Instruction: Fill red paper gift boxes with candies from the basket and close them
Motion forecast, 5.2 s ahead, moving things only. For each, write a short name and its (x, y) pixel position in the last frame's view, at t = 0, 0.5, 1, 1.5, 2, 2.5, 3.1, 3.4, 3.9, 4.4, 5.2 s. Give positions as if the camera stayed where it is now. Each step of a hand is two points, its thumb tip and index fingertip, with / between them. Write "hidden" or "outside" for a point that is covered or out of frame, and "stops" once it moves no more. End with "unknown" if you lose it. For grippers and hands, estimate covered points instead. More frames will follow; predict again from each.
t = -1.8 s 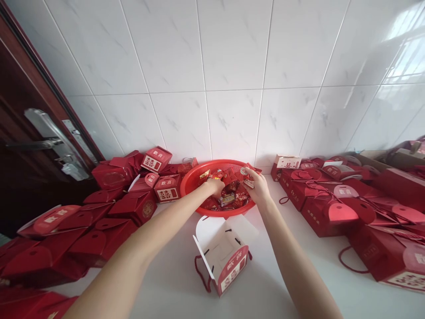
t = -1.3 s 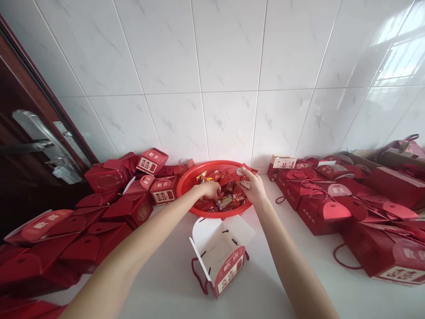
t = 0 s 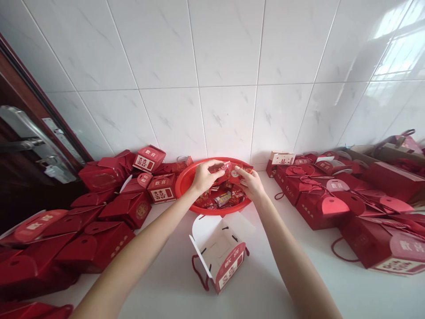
bunch of red candy packets: (240, 175) (240, 174) (239, 174) (240, 176) (238, 177) (235, 179) (243, 172) (245, 174) (249, 174) (247, 175) (251, 176)
red candy packet with white dots: (220, 167) (222, 172) (221, 177) (222, 179) (217, 180) (215, 184) (213, 183) (212, 178) (215, 176) (217, 178) (219, 177)
left hand: (225, 171)/(225, 166) (224, 178)/(230, 171) (227, 174)/(226, 173) (230, 175)/(225, 174) (225, 179)/(222, 176) (222, 180)/(220, 177) (220, 176)/(219, 169) (227, 182)/(223, 170) (222, 176)/(221, 169) (220, 175)/(219, 170) (220, 177)/(218, 173)
right hand: (233, 166)/(235, 168) (230, 172)/(233, 170) (231, 169)/(234, 168) (231, 167)/(234, 170) (229, 171)/(231, 171) (226, 174)/(228, 177) (234, 166)/(241, 166) (235, 168)/(239, 169) (239, 167)/(244, 170) stops

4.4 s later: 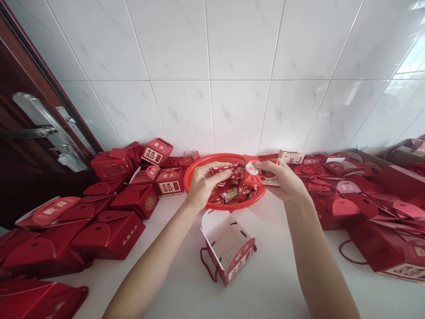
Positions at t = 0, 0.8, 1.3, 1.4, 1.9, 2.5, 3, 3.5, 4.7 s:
bunch of red candy packets: (260, 171) (265, 173) (279, 167) (278, 167) (276, 166) (271, 167) (268, 173) (268, 173) (266, 176)
red candy packet with white dots: (230, 173) (232, 172) (238, 168) (238, 169) (238, 169) (234, 171) (230, 172) (225, 174) (225, 177)
left hand: (233, 170)/(231, 165) (233, 172)/(231, 168) (232, 171)/(231, 161) (230, 168)/(230, 162) (238, 176)/(236, 166) (239, 181)/(236, 168) (239, 178)/(232, 163) (238, 183)/(233, 163) (238, 176)/(236, 171)
right hand: (252, 164)/(253, 164) (253, 165)/(255, 166) (270, 160)/(275, 162) (268, 161)/(273, 163) (267, 158)/(269, 161) (260, 159)/(268, 166) (257, 170)/(267, 173) (255, 168)/(260, 172) (256, 171)/(258, 171)

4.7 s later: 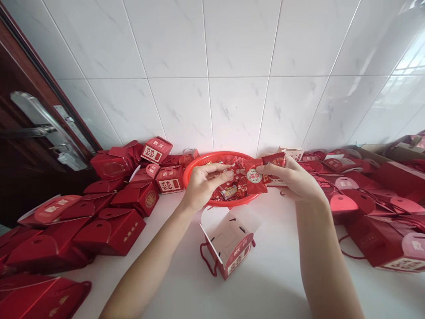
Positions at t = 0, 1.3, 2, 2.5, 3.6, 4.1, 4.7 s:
bunch of red candy packets: (264, 173) (265, 169) (234, 208) (240, 195) hidden (229, 220) (234, 201)
red candy packet with white dots: (224, 174) (231, 175) (208, 164) (214, 167) (220, 174) stops
left hand: (237, 173)/(235, 168) (241, 178)/(243, 167) (218, 163)/(219, 156) (222, 167)/(223, 160) (224, 173)/(227, 169) (223, 173)/(226, 168) (220, 171)/(224, 166)
right hand: (254, 168)/(256, 168) (255, 162)/(258, 167) (228, 208)/(230, 209) (232, 202)/(227, 203) unknown

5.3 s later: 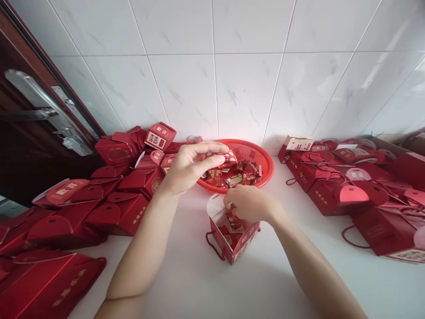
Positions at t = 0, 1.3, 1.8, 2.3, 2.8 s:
bunch of red candy packets: (233, 216) (230, 227) (230, 230) (232, 225) (232, 225)
red candy packet with white dots: (224, 159) (228, 161) (228, 161) (235, 165) (237, 188)
left hand: (227, 157)/(231, 152) (231, 160)/(236, 156) (230, 159)/(236, 155) (236, 172)/(238, 147) (218, 211)/(212, 203)
right hand: (240, 209)/(230, 214) (237, 221)/(225, 228) (229, 219)/(229, 228) (241, 167)/(245, 169) (252, 188)/(248, 183)

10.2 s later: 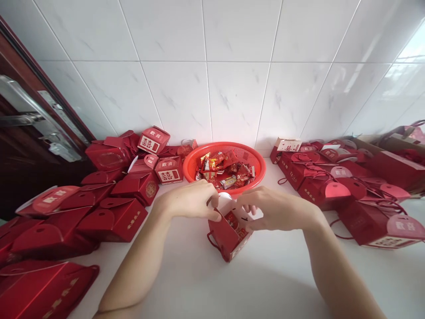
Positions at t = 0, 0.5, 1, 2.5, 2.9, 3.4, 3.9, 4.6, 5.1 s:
red paper gift box with cord handles: (230, 232) (231, 233) (231, 234) (233, 235) (232, 232) (235, 231) (236, 230) (247, 223) (249, 222)
left hand: (219, 219)/(213, 215) (217, 219)/(217, 210) (219, 218)/(228, 208) (235, 231)/(227, 218) (232, 228)/(226, 218) (234, 224)/(236, 216) (212, 224)/(219, 214) (231, 219)/(242, 209) (235, 194)/(235, 186)
right hand: (250, 225)/(246, 224) (249, 239)/(243, 233) (239, 251)/(242, 234) (243, 233)/(234, 214) (250, 228)/(251, 219) (246, 222)/(247, 213) (238, 223)/(239, 217) (248, 212)/(250, 210) (245, 204)/(249, 201)

